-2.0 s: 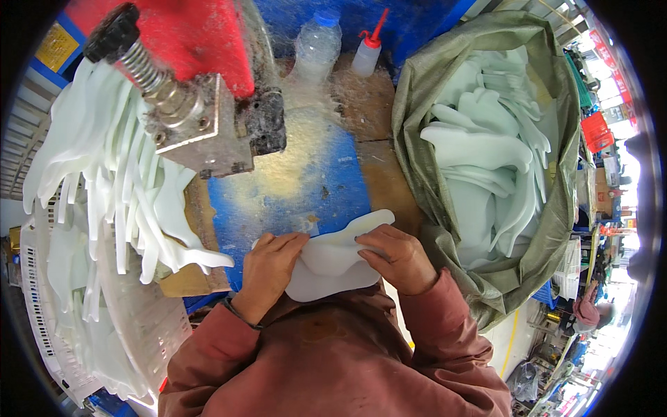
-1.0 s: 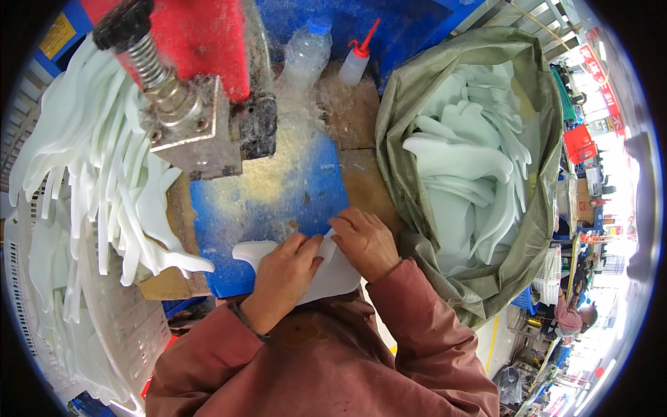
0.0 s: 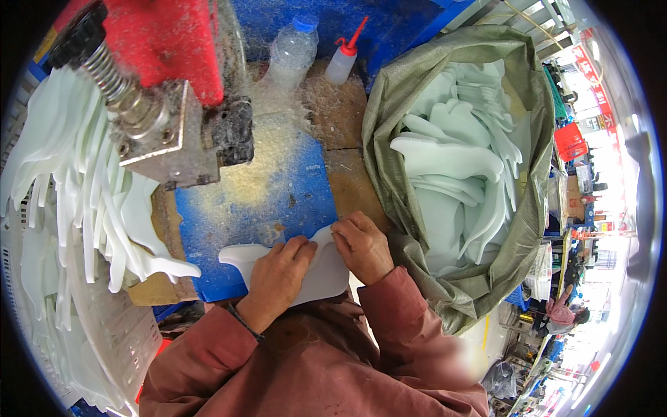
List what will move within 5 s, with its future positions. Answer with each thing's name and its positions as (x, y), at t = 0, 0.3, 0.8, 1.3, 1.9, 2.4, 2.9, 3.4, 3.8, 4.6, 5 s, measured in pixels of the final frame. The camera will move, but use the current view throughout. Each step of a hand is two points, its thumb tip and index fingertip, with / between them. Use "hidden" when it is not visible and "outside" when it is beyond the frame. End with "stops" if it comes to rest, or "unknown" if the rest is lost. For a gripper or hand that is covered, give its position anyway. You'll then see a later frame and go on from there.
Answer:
wide white foam piece with padded strip: (300, 270) (300, 270) (299, 267) (298, 266) (297, 266) (295, 265) (311, 261) (312, 259) (291, 322) hidden hidden
wide white foam piece: (448, 158) (448, 158) (448, 158) (448, 158) (448, 158) (448, 158) (448, 158) (448, 158) (448, 158) (444, 159) (482, 163)
left hand: (305, 261)/(312, 247) (303, 260)/(312, 245) (316, 255)/(321, 243) (316, 256)/(320, 243) (315, 256)/(320, 243) (316, 255)/(320, 243) (323, 251)/(324, 235) (321, 252)/(322, 219) (287, 321)/(287, 297) unknown
right hand: (337, 234)/(336, 228) (337, 236)/(335, 234) (352, 239)/(351, 230) (358, 234)/(358, 228) (355, 230)/(355, 224) (350, 227)/(354, 222) (362, 222)/(365, 220) (360, 236)/(360, 222) (340, 325)/(330, 304) (418, 159)/(424, 144) (486, 202)/(492, 191)

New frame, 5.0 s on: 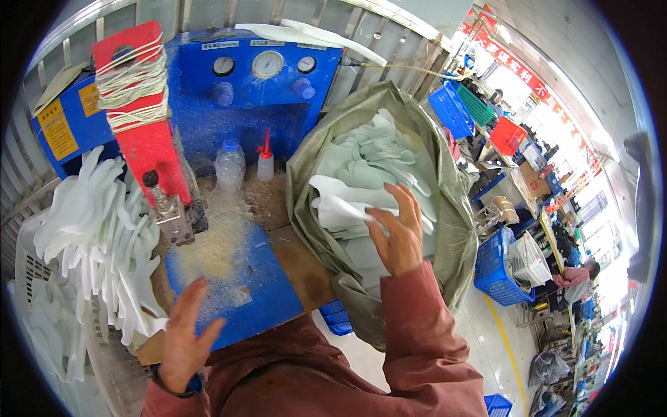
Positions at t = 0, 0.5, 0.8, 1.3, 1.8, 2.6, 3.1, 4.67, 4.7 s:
wide white foam piece: (356, 197) (220, 314) (208, 313) (159, 308) (168, 302) (207, 272) (204, 275) (273, 287) (274, 289)
left hand: (221, 325)/(204, 282) (183, 320)/(176, 301) (174, 327)/(167, 303) (125, 320)/(115, 293) (131, 309)/(124, 285) (168, 277)/(166, 258) (160, 277)/(159, 257) (230, 287)/(227, 265) (229, 287)/(226, 267)
right hand: (375, 222)/(374, 212) (299, 257)/(306, 230) (249, 288)/(242, 282) (198, 275)/(196, 281) (207, 269)/(200, 270) (251, 241)/(247, 238) (244, 245)/(239, 243) (319, 261)/(310, 250) (318, 262)/(310, 251)

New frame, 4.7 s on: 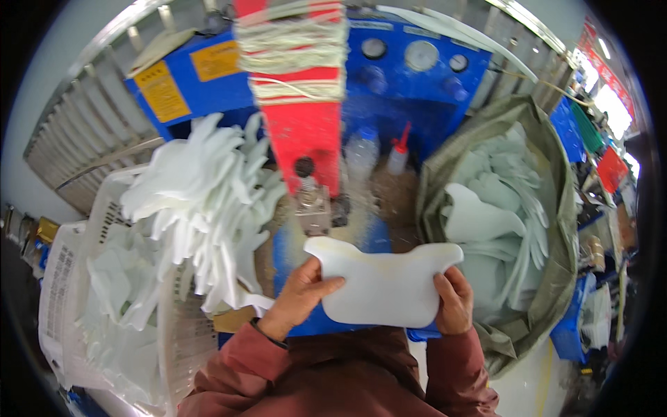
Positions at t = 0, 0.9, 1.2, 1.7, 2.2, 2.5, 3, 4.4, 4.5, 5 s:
wide white foam piece: (382, 289) (348, 314) (344, 315) (344, 310) (344, 310) (344, 310) (339, 317) stops
narrow curved white foam strip: (169, 169) (172, 173) (149, 196) (317, 356) (333, 335) (342, 321) (342, 305) (332, 304) stops
left hand: (342, 281)/(343, 260) (141, 203)/(130, 182) (117, 264)/(103, 237) (287, 361)/(288, 335) (296, 338)/(301, 316) (293, 320)/(302, 302) (292, 301)/(293, 290) (288, 302)/(289, 294) (288, 302)/(289, 293) (316, 302)/(322, 289)
right hand: (437, 275)/(431, 260) (397, 311)/(398, 306) (378, 328)/(375, 319) (337, 377)/(325, 352) (353, 356)/(340, 332) (355, 341)/(342, 320) (348, 323)/(336, 303) (337, 318)/(328, 303) (336, 317)/(329, 304) (343, 315)/(339, 305)

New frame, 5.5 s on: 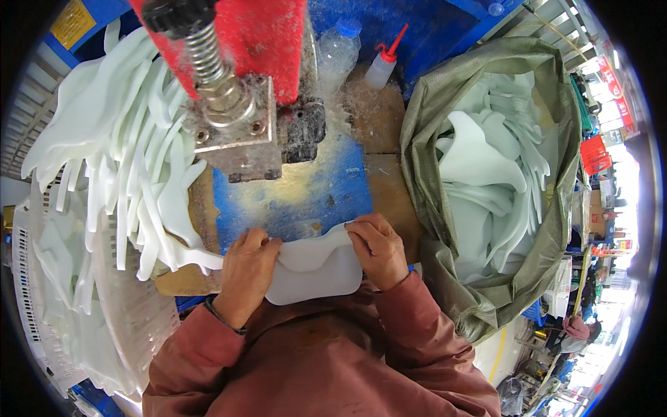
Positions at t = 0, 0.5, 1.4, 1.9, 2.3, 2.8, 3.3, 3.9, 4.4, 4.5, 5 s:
wide white foam piece: (315, 272) (312, 271) (307, 265) (306, 265) (305, 265) (323, 248) (320, 261) hidden hidden hidden hidden
narrow curved white foam strip: (310, 254) (305, 253) (300, 249) (298, 248) (298, 245) (309, 237) (314, 250) hidden hidden hidden hidden
wide white foam piece: (476, 157) (476, 157) (476, 157) (476, 157) (476, 157) (476, 157) (476, 157) (488, 172) (472, 165) (487, 152) (524, 121)
left hand: (272, 255)/(278, 242) (273, 254)/(278, 239) (322, 264)/(327, 243) (322, 264)/(325, 243) (321, 258)/(324, 245) (327, 243)/(324, 225) (310, 258)/(318, 227) unknown
right hand: (354, 235)/(349, 227) (347, 234)/(340, 222) (367, 230)/(367, 221) (366, 221)/(364, 210) (365, 221)/(366, 214) (371, 210)/(373, 207) (372, 265)/(369, 251) (476, 178)/(489, 152) (479, 162)/(486, 150) (498, 156)/(505, 153) (551, 101)/(545, 97)

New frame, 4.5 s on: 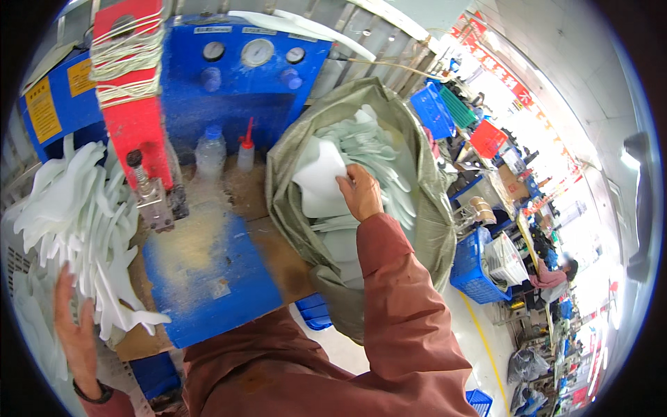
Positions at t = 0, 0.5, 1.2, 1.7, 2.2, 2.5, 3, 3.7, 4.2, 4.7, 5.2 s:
wide white foam piece: (326, 181) (343, 145) (192, 313) (177, 314) (132, 298) (133, 296) (145, 277) (165, 248) (168, 255) (191, 257) (211, 262)
left hand: (84, 309)/(65, 272) (268, 256)/(275, 221) (159, 312)/(146, 290) (145, 323)/(130, 291) (100, 312)/(88, 282) (99, 308)/(88, 278) (112, 286)/(105, 260) (133, 257)/(129, 233) (136, 262)/(134, 240) (158, 264)/(156, 240) (181, 269)/(177, 246)
right hand: (338, 181)/(343, 176) (358, 117)/(355, 117) (263, 271)/(260, 259) (214, 272)/(209, 268) (172, 257)/(165, 259) (175, 255)/(167, 254) (196, 241)/(187, 240) (220, 217)/(213, 214) (227, 226)/(219, 223) (254, 231)/(245, 226) (277, 238)/(268, 227)

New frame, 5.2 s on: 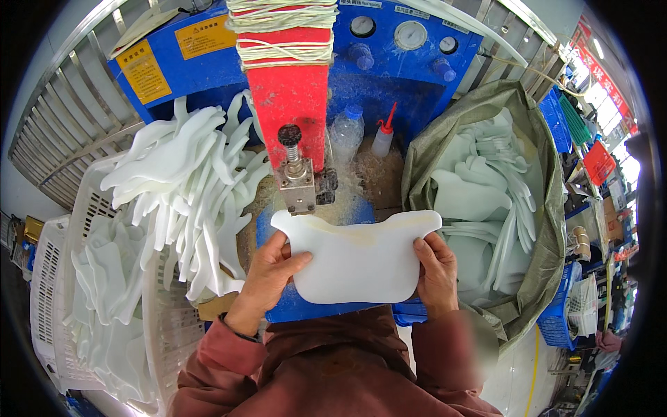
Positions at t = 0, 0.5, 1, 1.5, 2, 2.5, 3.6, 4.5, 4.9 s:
wide white foam piece: (355, 262) (371, 271) (342, 302) (333, 306) (335, 303) (335, 303) (335, 303) (335, 292) (336, 293)
narrow curved white foam strip: hidden hidden (228, 250) (228, 250) (229, 248) (264, 268) (332, 302) (336, 288) (337, 287)
left hand: (309, 255)/(308, 229) (325, 264)/(326, 241) (252, 317)/(249, 299) (257, 302)/(263, 279) (235, 300)/(234, 282) (231, 297)/(230, 279) (287, 298)/(283, 280) (285, 283)/(285, 273) (283, 281)/(282, 276)
right hand: (418, 241)/(409, 227) (431, 254)/(424, 242) (397, 282)/(400, 284) (376, 287)/(376, 276) (238, 264)/(245, 251) (294, 276)/(285, 271) (345, 331)/(334, 305) (342, 312)/(335, 290) (342, 307)/(334, 290)

